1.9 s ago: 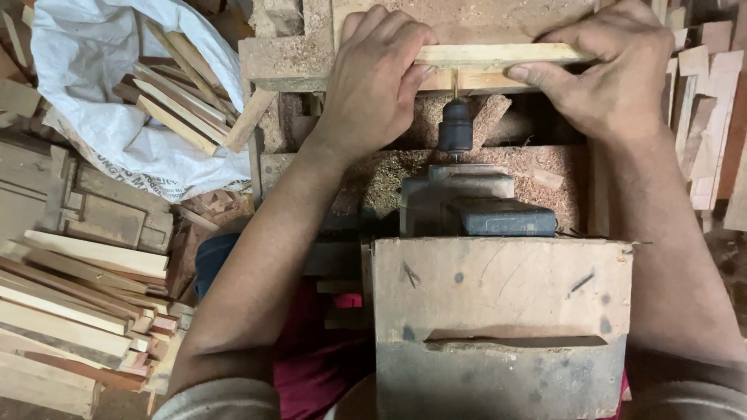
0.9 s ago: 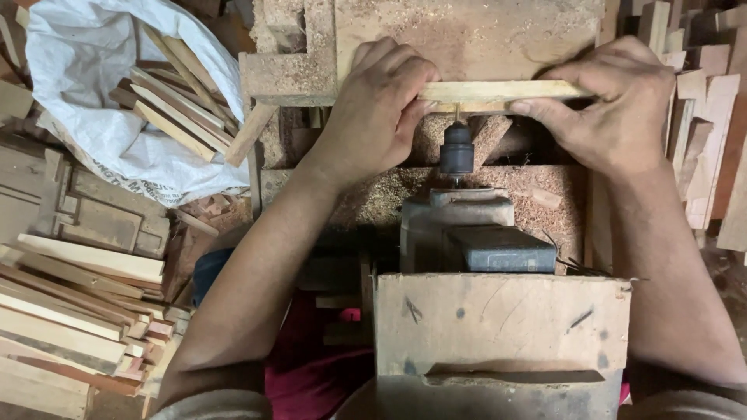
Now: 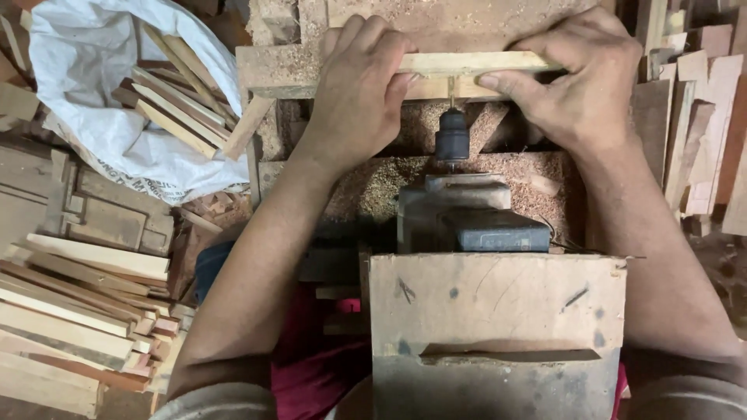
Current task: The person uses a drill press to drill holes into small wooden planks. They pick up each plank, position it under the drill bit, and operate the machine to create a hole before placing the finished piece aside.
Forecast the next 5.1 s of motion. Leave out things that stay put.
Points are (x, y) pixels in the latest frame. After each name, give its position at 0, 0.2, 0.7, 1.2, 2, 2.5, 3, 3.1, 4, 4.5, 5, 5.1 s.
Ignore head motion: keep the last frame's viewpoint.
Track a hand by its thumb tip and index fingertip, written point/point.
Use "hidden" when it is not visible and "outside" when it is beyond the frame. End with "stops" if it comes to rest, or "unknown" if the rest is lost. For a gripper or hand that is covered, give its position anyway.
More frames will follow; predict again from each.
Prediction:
pale yellow wooden plank: (456, 63) (456, 66) (464, 55) (466, 67) (443, 66) (424, 56) (411, 62) (412, 65) (385, 61) (384, 52) stops
left hand: (410, 77)/(407, 60) (409, 79)/(410, 63) (381, 70)/(384, 51) (382, 80)/(385, 65) (421, 75)/(414, 57) (394, 67)/(405, 41) (420, 74)/(414, 55) (421, 74)/(414, 57) (407, 66)/(418, 43) (372, 83)/(411, 25) (373, 79)/(400, 26) (375, 74)/(399, 26)
right hand: (480, 72)/(510, 48) (477, 76)/(508, 56) (505, 65)/(529, 38) (503, 75)/(527, 52) (480, 74)/(503, 50) (484, 66)/(498, 41) (470, 71)/(487, 50) (471, 73)/(485, 52) (480, 66)/(485, 44) (486, 57)/(485, 36) stops

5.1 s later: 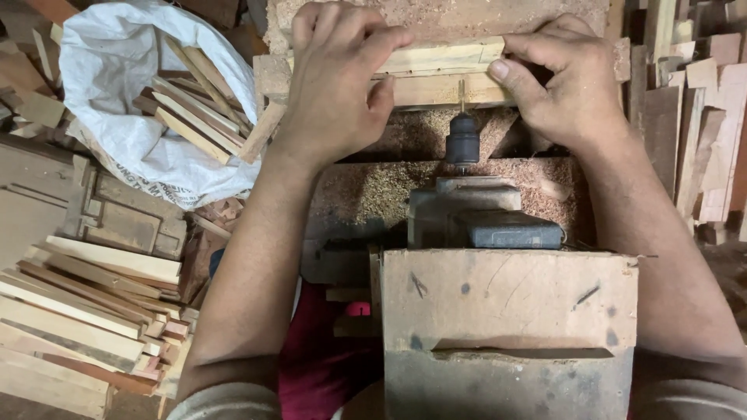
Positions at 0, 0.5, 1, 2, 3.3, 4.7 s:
pale yellow wooden plank: (394, 60) (394, 58) (395, 57) (400, 73) (397, 71) (166, 138)
left hand: (386, 83)/(410, 38) (366, 83)/(390, 30) (318, 53)/(314, 23) (428, 81)/(438, 57) (430, 78)/(440, 59) (184, 154)/(180, 152)
right hand: (495, 65)/(492, 42) (492, 64)/(493, 27) (492, 64)/(494, 35) (487, 79)/(494, 56) (484, 77)/(490, 59) (470, 81)/(471, 51)

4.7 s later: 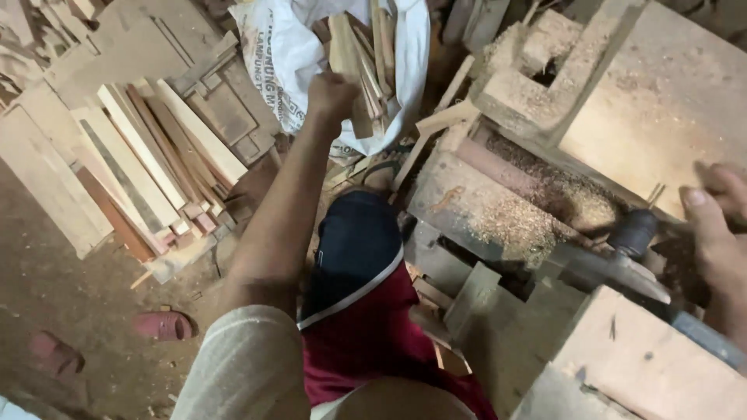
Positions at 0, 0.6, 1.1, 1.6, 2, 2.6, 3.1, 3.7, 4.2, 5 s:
light brown wooden plank: hidden hidden hidden outside outside (715, 195) (711, 200) (713, 207) (703, 210) (703, 189)
left hand: (354, 91)/(350, 87) (397, 73)/(398, 62) (664, 149)/(676, 141) (662, 152)/(675, 148) (657, 151)/(674, 136) (656, 167)/(672, 155) (655, 176)/(667, 163) (647, 178)/(659, 167) (636, 180)/(659, 170) (655, 173)/(653, 159)
right hand: (692, 191)/(701, 169) (706, 187)/(712, 178) outside outside outside (726, 223)/outside (721, 222)/outside (724, 222)/outside (719, 230)/outside (711, 211)/(745, 205)

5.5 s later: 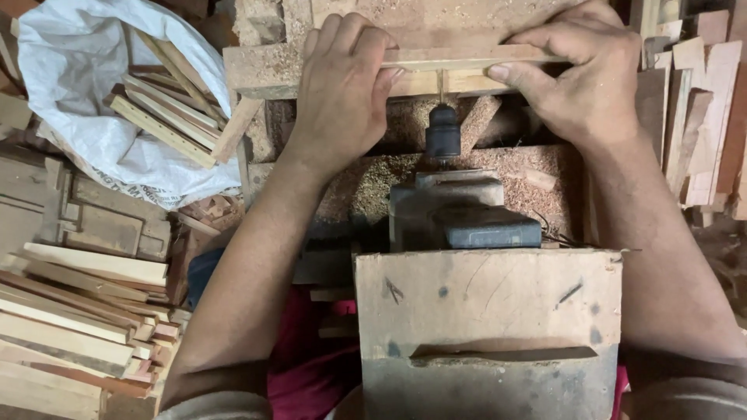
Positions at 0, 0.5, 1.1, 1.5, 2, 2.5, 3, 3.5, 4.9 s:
light brown wooden plank: (461, 56) (448, 51) (456, 53) (442, 57) (430, 54) (408, 48) (400, 58) (400, 62) (371, 59)
left hand: (401, 64)/(389, 54) (398, 65)/(404, 51) (397, 67)/(392, 53) (372, 66)/(400, 43) (404, 66)/(393, 53) (377, 54)/(375, 53) (408, 62)/(402, 49) (401, 68)/(406, 54) (395, 61)/(401, 46)
right hand: (487, 61)/(508, 44) (479, 61)/(500, 28) (487, 60)/(507, 45) (483, 61)/(501, 42) (462, 63)/(482, 47) (479, 53)/(492, 23) (474, 62)/(481, 42) (473, 67)/(490, 37) (470, 49)/(468, 41)

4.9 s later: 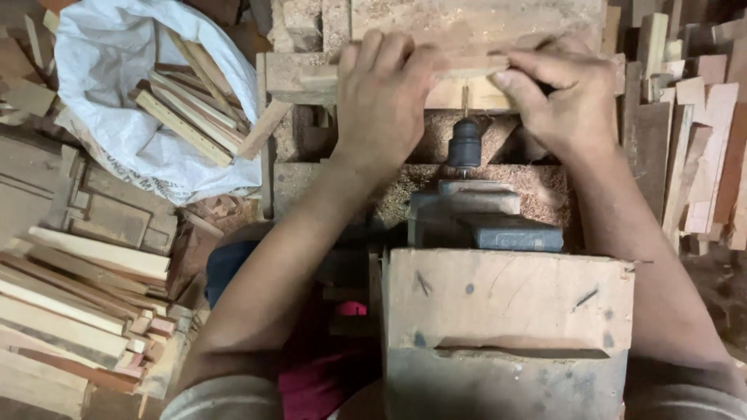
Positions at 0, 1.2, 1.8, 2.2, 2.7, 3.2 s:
white woven sack: (158, 103) (170, 124) (139, 142) (140, 125) (178, 102) (178, 102)
left hand: (428, 71)/(434, 58) (171, 191)/(197, 187) (129, 197)/(152, 210) (169, 175)/(163, 200) (359, 39)/(357, 47) (376, 45)/(374, 50)
right hand: (497, 65)/(495, 58) (480, 77)/(479, 53) (481, 82)/(482, 60) (491, 71)/(493, 53) (661, 93)/(670, 85) (722, 130)/(737, 126)

